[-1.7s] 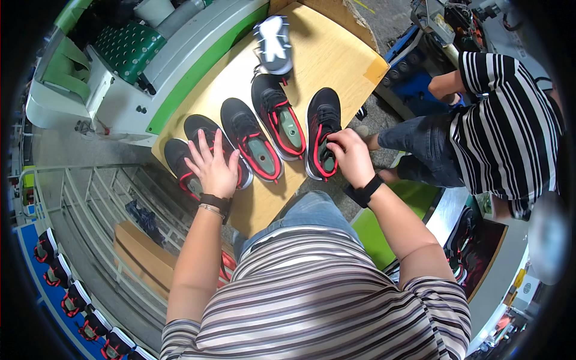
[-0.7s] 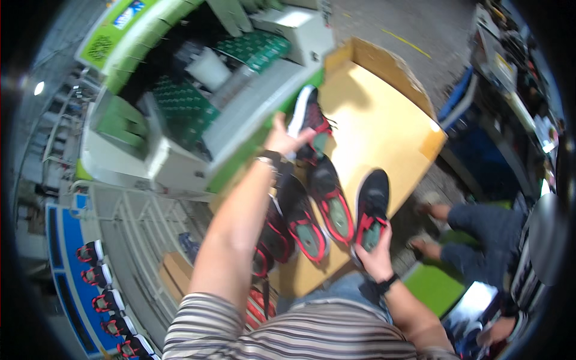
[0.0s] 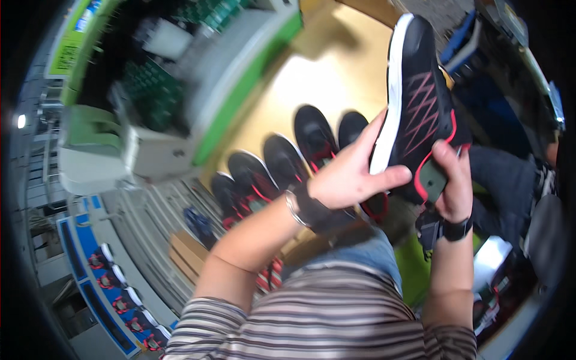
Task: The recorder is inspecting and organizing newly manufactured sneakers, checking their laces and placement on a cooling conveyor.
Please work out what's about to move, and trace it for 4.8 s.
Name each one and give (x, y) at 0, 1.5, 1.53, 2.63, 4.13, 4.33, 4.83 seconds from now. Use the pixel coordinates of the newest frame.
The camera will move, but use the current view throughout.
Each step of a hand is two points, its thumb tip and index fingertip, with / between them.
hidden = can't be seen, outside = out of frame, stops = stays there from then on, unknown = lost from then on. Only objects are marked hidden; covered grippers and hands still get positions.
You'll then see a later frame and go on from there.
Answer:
black sneaker with red trim: (419, 108) (397, 144) (396, 143) (409, 151) (401, 145) stops
left hand: (404, 176)/(387, 113) (398, 203)/(414, 189) (398, 202)/(414, 188) (403, 132)/(417, 125) (373, 166)/(376, 153) (347, 170)/(350, 159) (371, 188)/(371, 157)
right hand: (438, 145)/(437, 113) (434, 168)/(424, 180) (438, 171)/(428, 183) (406, 128)/(400, 121) (433, 171)/(434, 161) (416, 178)/(414, 164) (416, 144)/(416, 139)

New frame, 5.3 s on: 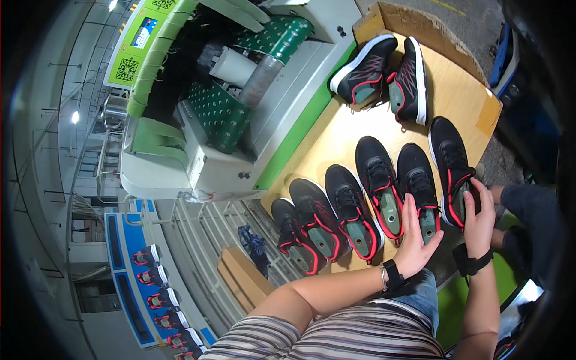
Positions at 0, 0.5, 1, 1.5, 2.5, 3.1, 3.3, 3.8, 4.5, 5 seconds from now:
black sneaker with red trim: (419, 191) (422, 184) (399, 224) (211, 310) (231, 327) stops
black sneaker with red trim: (452, 171) (448, 165) (459, 165) (464, 145) (220, 311) stops
black sneaker with red trim: (364, 71) (364, 71) (364, 71) (364, 71) (364, 71) (364, 71) (365, 78) (367, 107) (418, 180) (419, 187)
black sneaker with red trim: (409, 83) (409, 83) (409, 83) (409, 83) (409, 83) (405, 85) (411, 73) (450, 135) (433, 211) (433, 211)
left hand: (440, 233)/(409, 196) (435, 225)/(414, 187) (403, 218)/(389, 191) (217, 312)/(199, 297) (248, 313)/(225, 321) (344, 154)/(326, 123) (369, 105)/(362, 69) (380, 95)/(371, 99) (431, 221)/(406, 195) (368, 212)/(366, 195)
right hand: (470, 195)/(474, 181) (456, 183)/(461, 168) (466, 190)/(468, 178) (475, 170)/(488, 130) (263, 311)/(255, 305) (400, 107)/(414, 80) (389, 125)/(408, 75) (452, 180)/(475, 144) (432, 219)/(443, 188) (421, 176)/(421, 168)

